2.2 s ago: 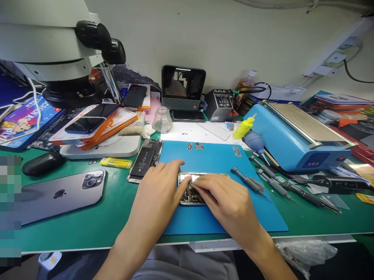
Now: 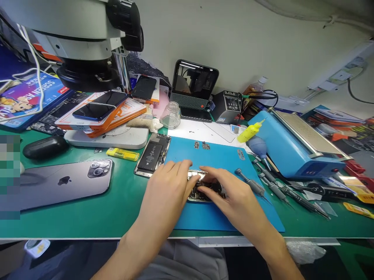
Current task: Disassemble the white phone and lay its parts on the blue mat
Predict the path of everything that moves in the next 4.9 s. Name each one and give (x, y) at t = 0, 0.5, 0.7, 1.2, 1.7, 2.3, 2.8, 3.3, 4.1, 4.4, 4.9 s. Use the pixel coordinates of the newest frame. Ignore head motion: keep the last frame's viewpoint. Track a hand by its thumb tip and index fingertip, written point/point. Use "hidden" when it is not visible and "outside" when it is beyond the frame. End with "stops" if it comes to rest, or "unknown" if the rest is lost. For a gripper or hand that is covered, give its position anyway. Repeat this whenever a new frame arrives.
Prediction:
opened white phone chassis: (205, 188) (204, 188) (203, 188) (208, 187) (212, 218) stops
black dual-lens rear camera module: hidden hidden hidden hidden hidden (201, 183) (200, 183) (207, 184) (192, 142) (186, 144) (186, 144)
left hand: (193, 174)/(190, 168) (188, 170)/(191, 165) (186, 171)/(193, 164) (191, 201)/(196, 165) (186, 188)/(186, 180) (199, 189)/(198, 191) (197, 189)/(198, 192) (204, 190)/(203, 192) (190, 146)/(187, 138) (185, 151)/(183, 143) (185, 152)/(182, 145)
right hand: (202, 185)/(199, 171) (204, 181)/(199, 179) (204, 181)/(199, 179) (221, 179)/(212, 169) (230, 190)/(217, 190) (211, 176)/(203, 179) (210, 176)/(203, 178) (223, 173)/(214, 175) (241, 172)/(229, 169) (238, 172)/(226, 168) (237, 171)/(224, 166)

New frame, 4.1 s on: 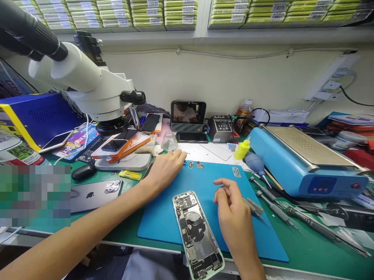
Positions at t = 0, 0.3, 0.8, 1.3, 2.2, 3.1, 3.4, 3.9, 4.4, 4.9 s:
opened white phone chassis: (196, 232) (196, 232) (196, 232) (195, 231) (195, 212) (194, 211) (195, 212) (194, 212) (195, 214) (196, 211)
gray precision screwdriver: (254, 208) (254, 208) (254, 208) (254, 208) (254, 208) (246, 199) (247, 190) (246, 186) (239, 189) (243, 193)
left hand: (182, 166)/(180, 159) (178, 170)/(176, 164) (178, 171)/(176, 165) (181, 223)/(198, 189) (186, 232)/(186, 184) (169, 223)/(172, 184) (170, 223)/(171, 183) (170, 220)/(172, 189) (170, 219)/(173, 192) (170, 207)/(178, 182)
right hand: (220, 186)/(213, 184) (219, 187)/(211, 184) (215, 185)/(209, 182) (215, 186)/(208, 181) (217, 183)/(211, 180) (237, 198)/(242, 194) (235, 190)/(241, 187) (229, 188)/(237, 183) (227, 192)/(230, 186) (235, 187)/(233, 188)

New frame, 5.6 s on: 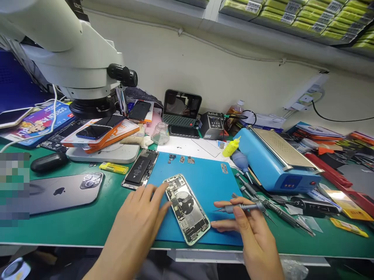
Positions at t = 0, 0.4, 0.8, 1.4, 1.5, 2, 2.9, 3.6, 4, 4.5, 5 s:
opened white phone chassis: (186, 208) (191, 205) (199, 204) (174, 220) (173, 219) (188, 229) (183, 228) (183, 228) (184, 229) (183, 228) (187, 228)
gray precision screwdriver: (237, 208) (229, 192) (241, 197) (233, 198) (233, 199) (228, 195) stops
left hand: (165, 201)/(168, 187) (216, 252)/(190, 188) (208, 222)/(201, 187) (156, 231)/(180, 204) (157, 229)/(177, 200) (187, 262)/(188, 225) (172, 213)/(179, 209) (172, 214)/(178, 212) (173, 214)/(178, 213) (173, 215)/(177, 215) (173, 204)/(176, 199)
right hand: (233, 203)/(229, 200) (227, 186)/(224, 181) (241, 190)/(253, 177) (231, 189)/(233, 174) (225, 190)/(223, 175) (204, 199)/(198, 192) (187, 199)/(181, 198) (183, 196)/(181, 195) (184, 198)/(180, 197) (183, 197)/(181, 200) (195, 188)/(193, 185)

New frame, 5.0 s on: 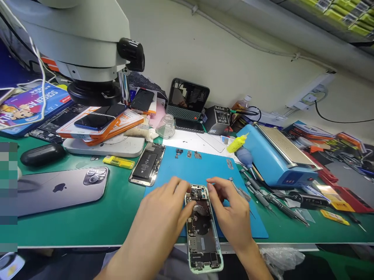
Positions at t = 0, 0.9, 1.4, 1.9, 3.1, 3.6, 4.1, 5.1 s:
small front camera module with flex cables: hidden hidden hidden (194, 188) (194, 188) (202, 185) (184, 140) (178, 145)
left hand: (185, 201)/(188, 197) (186, 192)/(192, 190) (189, 190)/(192, 188) (188, 186)/(190, 186) (188, 187)/(189, 189) (193, 184)/(194, 184) (184, 140)/(182, 137) (188, 210)/(195, 201)
right hand: (209, 186)/(207, 183) (206, 188)/(202, 183) (206, 189)/(202, 185) (198, 194)/(195, 193) (202, 194)/(198, 203) (221, 181)/(221, 183) (218, 183)/(212, 184) (216, 182)/(211, 182)

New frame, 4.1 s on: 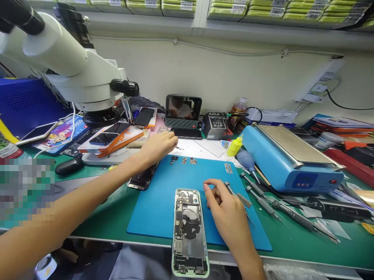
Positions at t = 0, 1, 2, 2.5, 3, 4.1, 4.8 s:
opened white phone chassis: (189, 230) (189, 230) (188, 229) (189, 226) (190, 218) (191, 213) (194, 206)
gray precision screwdriver: (237, 199) (237, 199) (237, 199) (237, 199) (230, 192) (240, 201) (240, 200)
left hand: (176, 147)/(175, 144) (171, 209)/(179, 201) (177, 245)/(177, 217) (184, 269)/(176, 226) (185, 254)/(175, 218) (180, 243)/(176, 217) (185, 232)/(184, 204)
right hand: (205, 185)/(203, 187) (204, 184)/(202, 185) (202, 184)/(200, 186) (202, 184)/(200, 186) (225, 183)/(221, 176) (230, 198)/(231, 193) (233, 197)/(233, 196)

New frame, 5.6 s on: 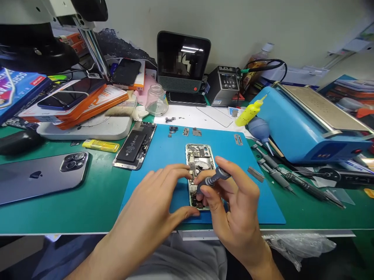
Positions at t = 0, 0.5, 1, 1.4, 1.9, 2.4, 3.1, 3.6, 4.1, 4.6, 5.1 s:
gray precision screwdriver: (212, 180) (211, 183) (208, 185) (210, 179) (218, 178) (215, 184) (213, 183) (216, 183) (230, 178) (237, 179) (238, 181)
left hand: (190, 204)/(194, 178) (188, 202)/(194, 178) (187, 199)/(190, 185) (189, 193)/(190, 194) (185, 188)/(185, 194) (184, 185)/(181, 199) (189, 193)/(184, 199) (190, 194)/(195, 197) (190, 195)/(194, 197) (190, 189)/(189, 193) (167, 143)/(166, 147)
right hand: (204, 189)/(219, 158) (196, 190)/(212, 165) (207, 192)/(206, 167) (202, 187)/(218, 155) (209, 184)/(227, 154) (202, 186)/(217, 162) (203, 188)/(217, 163) (208, 188)/(225, 159) (228, 176)/(257, 154) (236, 179)/(262, 156) (237, 179)/(256, 156)

